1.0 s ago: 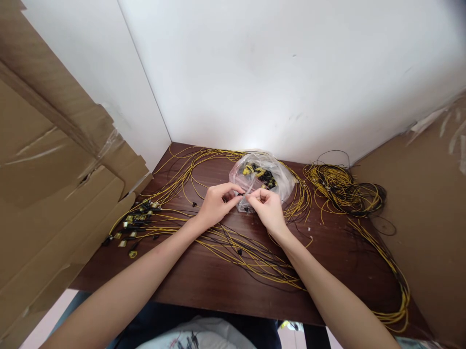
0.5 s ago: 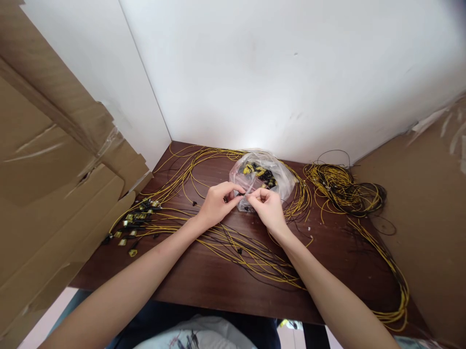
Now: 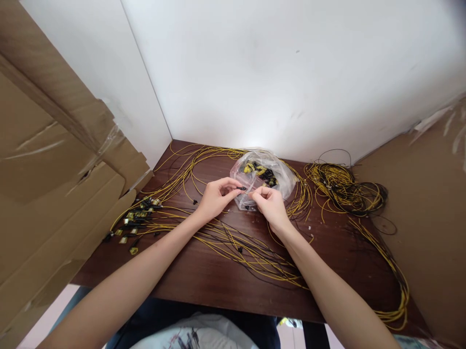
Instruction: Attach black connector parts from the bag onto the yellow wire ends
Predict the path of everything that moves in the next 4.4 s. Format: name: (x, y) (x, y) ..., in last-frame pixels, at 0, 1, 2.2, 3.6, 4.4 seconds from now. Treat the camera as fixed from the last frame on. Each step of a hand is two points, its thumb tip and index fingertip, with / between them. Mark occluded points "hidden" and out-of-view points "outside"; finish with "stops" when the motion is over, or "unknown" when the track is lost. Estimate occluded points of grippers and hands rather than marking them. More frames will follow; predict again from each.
left hand: (242, 192)/(243, 188) (240, 194)/(245, 193) (242, 195)/(248, 197) (244, 194)/(247, 192) (243, 192)/(244, 193)
right hand: (250, 193)/(255, 201) (250, 194)/(256, 202) (252, 193)/(255, 199) (247, 193)/(250, 200) (247, 195)/(245, 189)

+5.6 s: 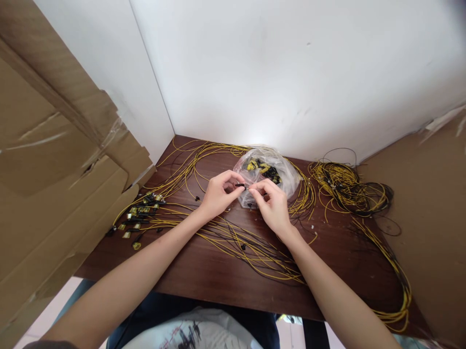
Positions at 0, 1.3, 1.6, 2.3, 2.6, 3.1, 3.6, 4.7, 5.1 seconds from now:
right hand: (253, 190)/(249, 192) (251, 190)/(249, 192) (251, 190)/(250, 191) (250, 190)/(257, 189) (252, 187)/(256, 184) (250, 190)/(255, 187) stops

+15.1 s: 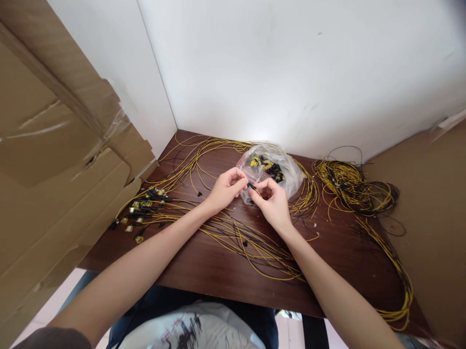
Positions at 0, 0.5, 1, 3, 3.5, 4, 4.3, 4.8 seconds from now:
yellow and black wire pair: (258, 192) (258, 192) (260, 192) (260, 189) (260, 190) (260, 188) (255, 183) (254, 185)

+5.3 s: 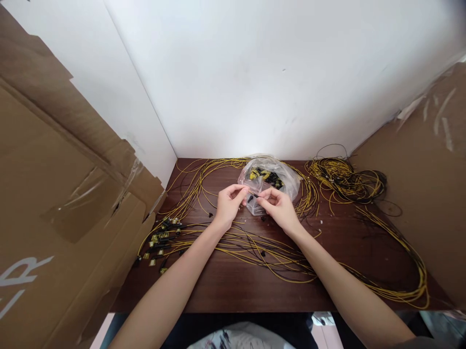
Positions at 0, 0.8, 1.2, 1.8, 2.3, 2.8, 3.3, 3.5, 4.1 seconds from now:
left hand: (250, 189)/(250, 190) (246, 186)/(246, 185) (250, 191)/(250, 187) (258, 198)/(258, 196) (256, 196)/(254, 193) (257, 199)/(255, 194) (257, 200)/(257, 196) stops

